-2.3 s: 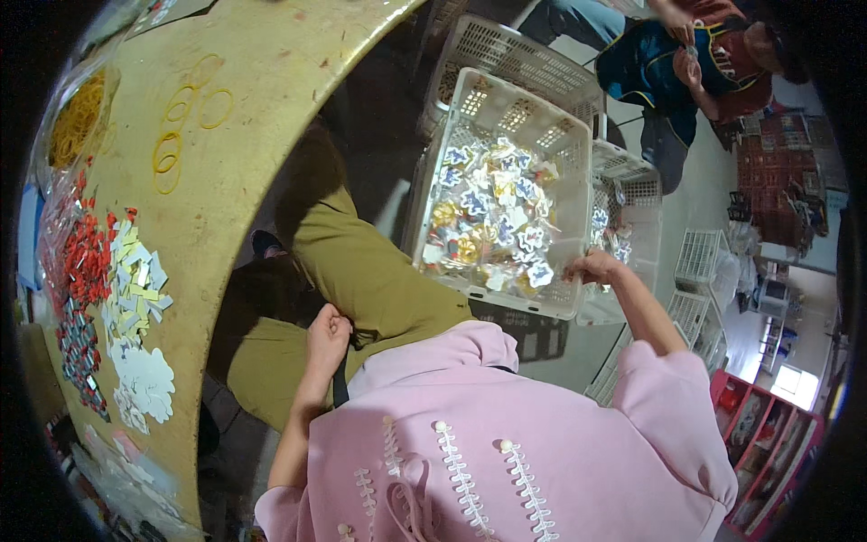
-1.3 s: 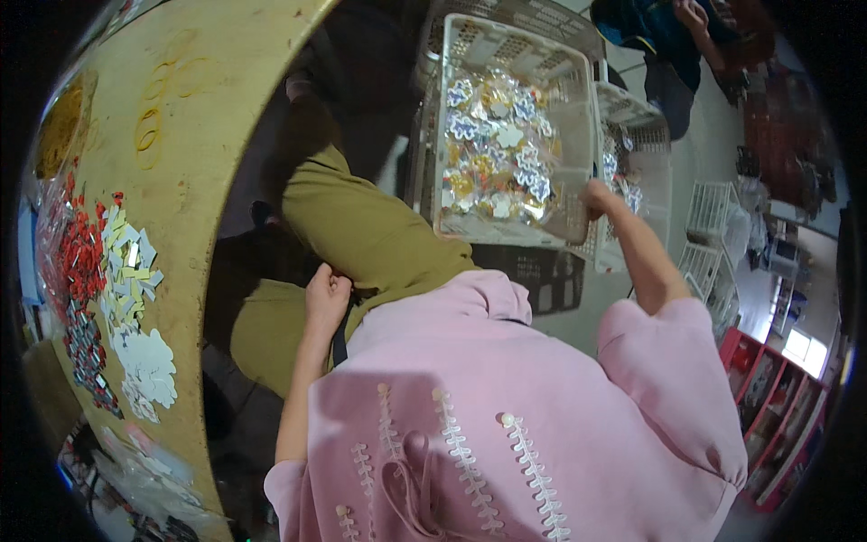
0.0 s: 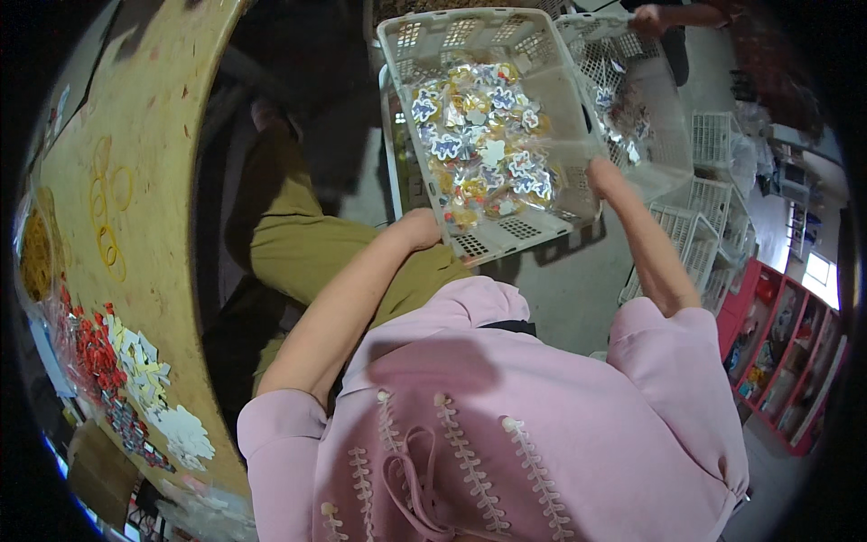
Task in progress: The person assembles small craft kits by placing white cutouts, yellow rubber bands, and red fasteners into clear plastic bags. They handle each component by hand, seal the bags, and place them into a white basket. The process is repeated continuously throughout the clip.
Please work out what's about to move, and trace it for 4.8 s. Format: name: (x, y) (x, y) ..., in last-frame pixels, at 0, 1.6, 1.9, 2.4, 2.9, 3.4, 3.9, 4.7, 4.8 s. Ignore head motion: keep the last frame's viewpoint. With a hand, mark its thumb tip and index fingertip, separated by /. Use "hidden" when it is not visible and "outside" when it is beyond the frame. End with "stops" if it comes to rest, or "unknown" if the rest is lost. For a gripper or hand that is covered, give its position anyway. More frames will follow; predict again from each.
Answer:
clear kit bag with blue-printed cutout: hidden (332, 259) (295, 286) (340, 296) (310, 310) (297, 288) (314, 310) (294, 311) (295, 312)
left hand: (450, 231)/(438, 231) (313, 273)/(318, 234) (284, 284)/(272, 259) (296, 277)/(283, 256) (337, 321)/(320, 308) (296, 309)/(294, 309) (303, 346)/(292, 340) (283, 347)/(270, 341) (290, 345)/(277, 338)
right hand: (587, 170)/(593, 170) (364, 243)/(363, 250) (330, 294)/(313, 265) (334, 273)/(340, 277) (318, 301)/(336, 300) (307, 308)/(323, 312) (311, 253)/(315, 296) (300, 304)/(294, 296) (302, 308)/(297, 298)

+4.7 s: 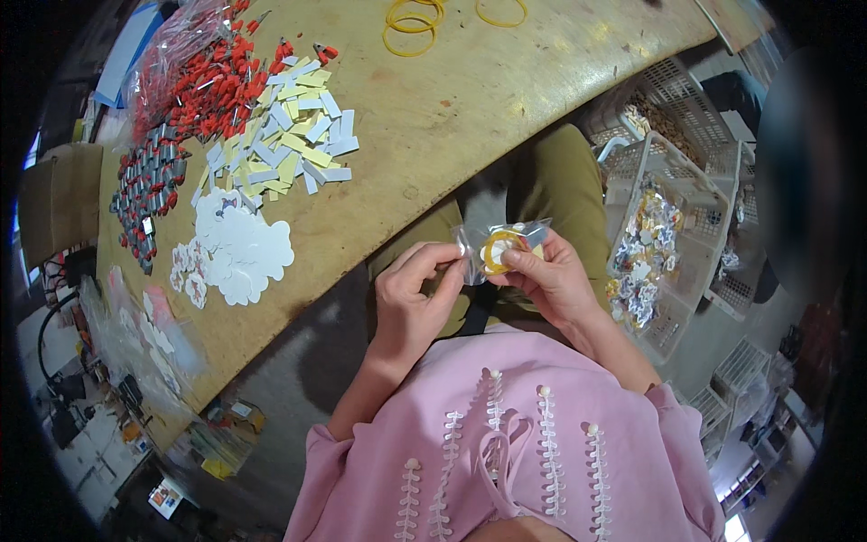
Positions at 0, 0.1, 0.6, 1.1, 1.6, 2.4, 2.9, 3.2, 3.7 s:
clear kit bag with blue-printed cutout: (504, 251) (501, 252) (507, 247) (501, 243) (507, 193) (516, 174) (499, 170) (511, 161) (514, 192)
yellow rubber band: hidden hidden hidden hidden (471, 178) (413, 35) stops
yellow rubber band: hidden hidden hidden hidden hidden (496, 161) (439, 142) (401, 94) (417, 102)
left hand: (462, 269)/(458, 254) (468, 273)/(463, 257) (476, 256)/(471, 246) (469, 240)/(469, 227) (447, 176)/(446, 160) (477, 169)/(476, 140) (427, 111)/(421, 96) (442, 121)/(417, 74) (464, 181)/(485, 179)
right hand: (510, 250)/(505, 239) (509, 254)/(506, 242) (513, 250)/(501, 234) (522, 241)/(511, 225) (536, 186)/(520, 172) (543, 173)/(529, 155) (536, 166)/(520, 153) (556, 167)/(536, 153) (555, 189)/(544, 158)

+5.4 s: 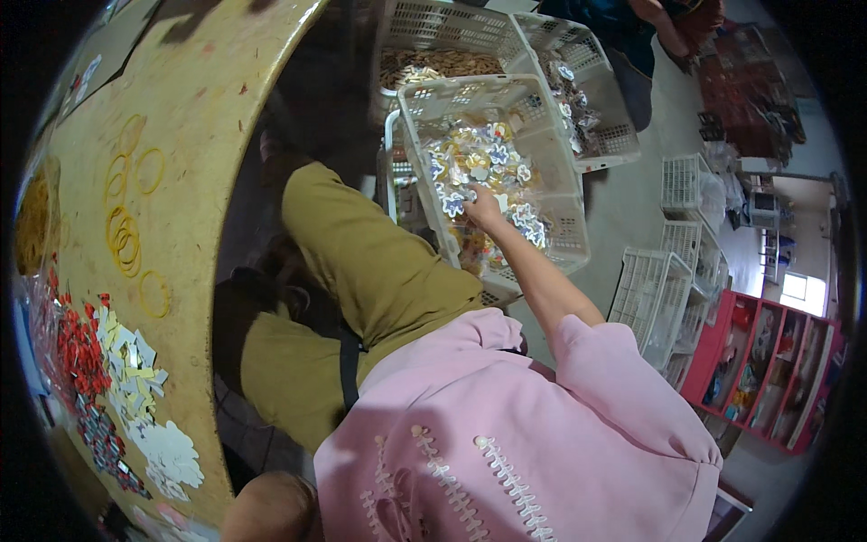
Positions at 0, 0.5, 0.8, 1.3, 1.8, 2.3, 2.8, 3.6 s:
clear kit bag with white cutouts: hidden (478, 203) (429, 213) (336, 341) (322, 327) (305, 297) (315, 322) (302, 333)
right hand: (464, 203)/(465, 190) (484, 188)/(484, 187) (463, 205)/(456, 197) (343, 314)/(337, 302) (347, 329)/(359, 333) (343, 308)/(344, 314) (330, 326)/(343, 330) (338, 357)/(334, 358)

